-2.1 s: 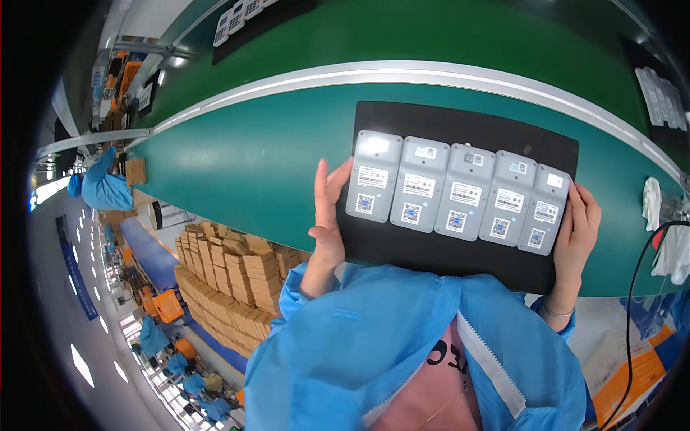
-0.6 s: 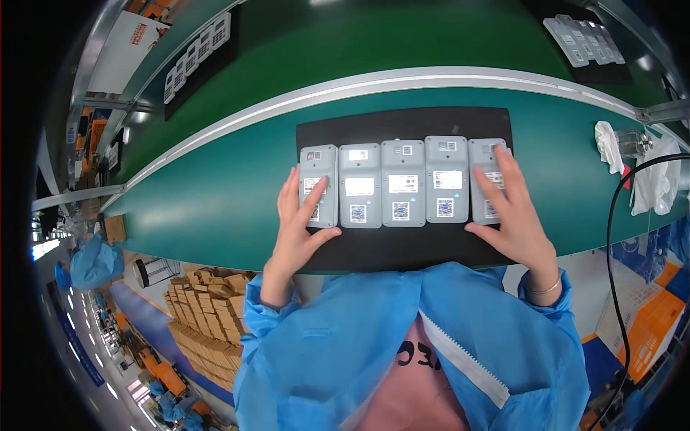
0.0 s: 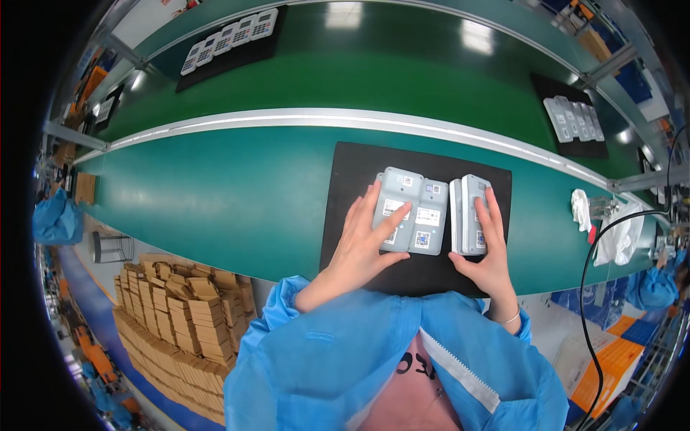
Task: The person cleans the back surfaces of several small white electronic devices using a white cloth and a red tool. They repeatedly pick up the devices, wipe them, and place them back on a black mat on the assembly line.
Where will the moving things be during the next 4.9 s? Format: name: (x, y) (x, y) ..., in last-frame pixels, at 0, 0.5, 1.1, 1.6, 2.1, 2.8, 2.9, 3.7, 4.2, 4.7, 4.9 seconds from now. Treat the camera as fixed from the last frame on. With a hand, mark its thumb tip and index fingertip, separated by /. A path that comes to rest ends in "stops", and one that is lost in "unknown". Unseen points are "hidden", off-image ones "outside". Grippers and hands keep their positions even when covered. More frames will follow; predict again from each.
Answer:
set of five white and grey payment terminals: (431, 214) (431, 208) (432, 213) (436, 258) (399, 234) (428, 241) (412, 238) (423, 225) stops
left hand: (402, 256)/(407, 203) (435, 263)/(437, 200) (419, 242)/(412, 168) (425, 324)/(432, 224) (362, 241)/(376, 183) (404, 288)/(428, 207) (388, 272)/(419, 203) (390, 287)/(389, 218) (389, 271)/(413, 186) (382, 257)/(405, 189) (330, 238)/(317, 199)
right hand: (449, 256)/(469, 200) (440, 239)/(469, 184) (424, 248)/(459, 186) (416, 270)/(476, 222) (411, 268)/(421, 199) (423, 279)/(451, 201) (413, 283)/(434, 199) (429, 289)/(466, 212) (440, 283)/(473, 203) (453, 267)/(463, 209) (521, 245)/(527, 226)

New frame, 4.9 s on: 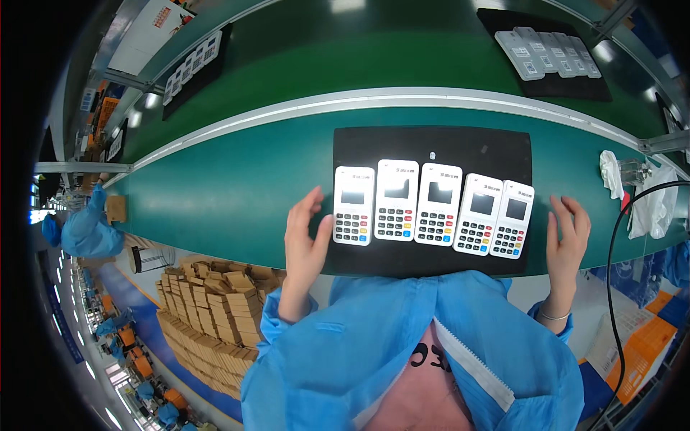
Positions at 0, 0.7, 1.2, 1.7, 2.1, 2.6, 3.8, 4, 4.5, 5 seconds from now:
set of five white and grey payment terminals: (438, 205) (316, 173) (297, 40) (236, 47) stops
black foam mat: (431, 201) (327, 172) (300, 45) (242, 53) stops
set of five white and grey payment terminals: (550, 54) (550, 54) (550, 54) (533, 55) (517, 92) (423, 209) (449, 178) (443, 177) (433, 182) (428, 184)
black foam mat: (546, 56) (546, 56) (537, 46) (535, 53) (518, 84) (436, 192) (449, 183) (445, 181) (443, 183) (441, 190)
left hand: (338, 224)/(321, 187) (330, 243)/(317, 216) (316, 83)/(302, 70) (327, 75)/(323, 71) (347, 92)/(347, 88) (316, 143)/(319, 138) (364, 245)/(328, 184) (368, 244)/(334, 183) (371, 246)/(340, 179) (369, 242)/(338, 176)
right hand: (544, 218)/(549, 197) (464, 222)/(456, 182) (500, 99)/(525, 87) (506, 80)/(526, 77) (529, 146)/(539, 147) (468, 251)/(462, 240) (532, 243)/(525, 216) (535, 244)/(528, 216) (540, 239)/(533, 216) (538, 233)/(531, 211)

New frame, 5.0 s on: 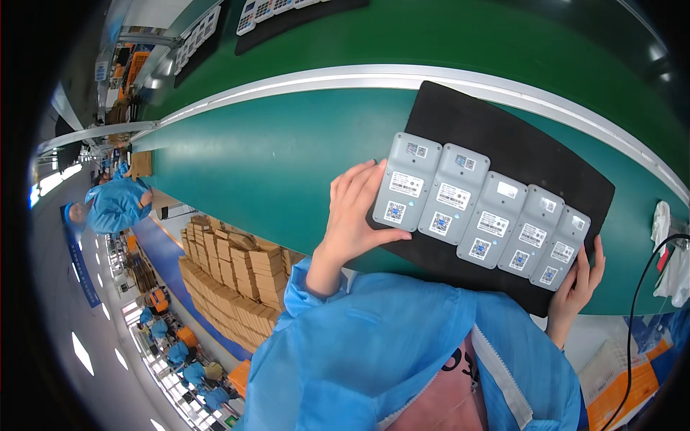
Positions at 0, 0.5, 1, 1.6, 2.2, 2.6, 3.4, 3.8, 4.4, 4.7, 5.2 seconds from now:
set of five white and grey payment terminals: (493, 221) (483, 216) (504, 236) (487, 230) (496, 236) (513, 238) (501, 302) (504, 298) (504, 282) (506, 281) (511, 283)
white cleaning cloth: (661, 225) (661, 225) (661, 225) (661, 225) (661, 225) (661, 225) (661, 225) (661, 225) (651, 211) (658, 257) (689, 250)
left hand: (406, 238)/(383, 162) (394, 224)/(376, 157) (435, 235)/(434, 158) (452, 241)/(459, 161) (476, 267)/(478, 174) (472, 237)/(463, 156) (471, 315)/(494, 261) (479, 289)/(503, 242) (454, 233)/(479, 183) (454, 231)/(476, 175) (461, 230)/(484, 178)
right hand: (578, 268)/(579, 243) (573, 271)/(597, 244) (516, 273)/(551, 233) (478, 266)/(522, 220) (511, 256)/(551, 193) (501, 249)/(542, 191) (481, 262)/(545, 245) (481, 269)/(546, 241) (655, 228)/(655, 230) (680, 272)/(679, 246) unknown

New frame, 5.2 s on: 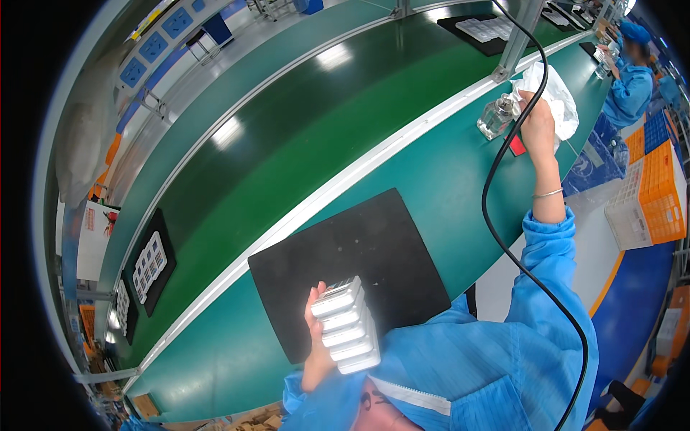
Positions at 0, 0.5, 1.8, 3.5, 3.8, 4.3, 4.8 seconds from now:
set of five white and grey payment terminals: (346, 325) (345, 323) (364, 322) (363, 321) (361, 322) (342, 305) (330, 297)
white cleaning cloth: (522, 101) (517, 95) (310, 276) (480, 161) (478, 167) stops
left hand: (314, 322)/(315, 283) (289, 310)/(312, 279) (382, 331)/(321, 290) (379, 331)/(319, 291) (379, 330)/(315, 293) (335, 331)/(297, 289) (279, 299)/(294, 271)
right hand: (520, 103)/(519, 93) (518, 103)/(512, 94) (329, 280)/(303, 284) (489, 168)/(484, 145) (406, 318)/(376, 236) (381, 318)/(341, 266) (369, 323)/(340, 261)

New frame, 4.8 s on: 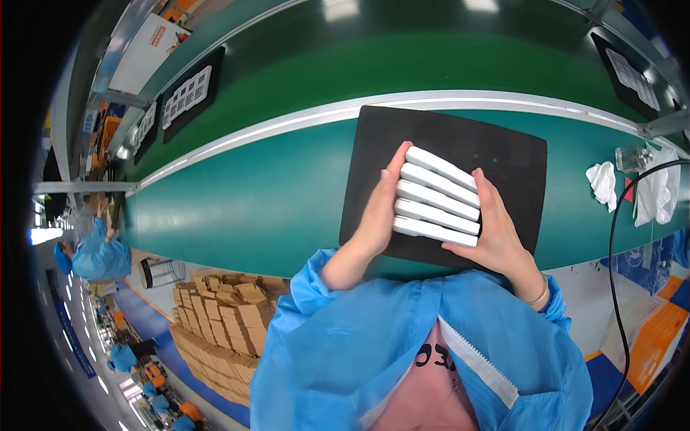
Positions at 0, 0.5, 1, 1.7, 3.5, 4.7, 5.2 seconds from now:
set of five white and grey payment terminals: (438, 197) (403, 206) (406, 193) (458, 202) (461, 202) (244, 74) (244, 74)
black foam mat: (446, 189) (446, 189) (449, 186) (460, 189) (451, 182) (252, 74) (252, 74)
black foam mat: (627, 79) (627, 79) (627, 79) (627, 79) (627, 79) (627, 79) (603, 69)
left hand: (387, 167)/(407, 149) (374, 255)/(374, 161) (406, 246)/(367, 184) (413, 248)/(427, 161) (379, 221)/(352, 178) (348, 201)/(348, 187) (349, 197)/(348, 178)
right hand: (448, 247)/(477, 168) (409, 259)/(409, 157) (467, 214)/(474, 169) (507, 244)/(535, 173) (506, 270)/(546, 207) (450, 69)/(450, 56) (576, 83)/(592, 85)

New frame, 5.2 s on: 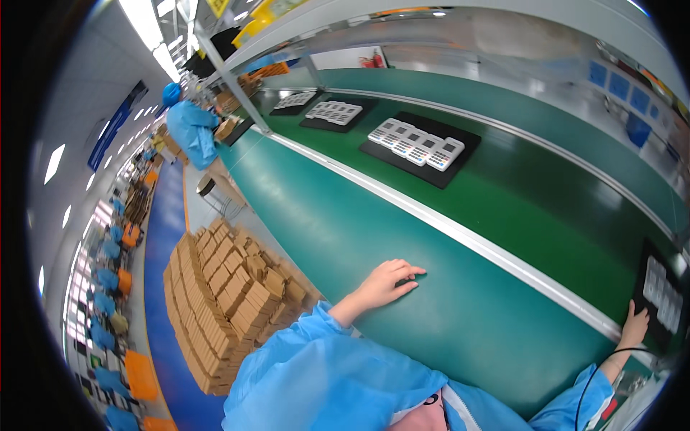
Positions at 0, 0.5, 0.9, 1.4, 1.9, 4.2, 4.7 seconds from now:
set of five white and grey payment terminals: (663, 294) (642, 280) (551, 294) (476, 324) (485, 334) stops
black foam mat: (658, 296) (639, 281) (547, 295) (476, 311) (489, 331) (481, 332) (481, 332)
left hand: (415, 284)/(425, 271) (427, 286)/(435, 274) (430, 288)/(436, 275) (393, 265)/(403, 255) (404, 265)/(415, 255) (409, 324)/(423, 270) (416, 322)/(426, 265)
right hand: (635, 304)/(647, 310) (617, 283)/(617, 295) (515, 324)/(521, 334) (497, 350)/(503, 340) (518, 372)/(530, 353) unknown

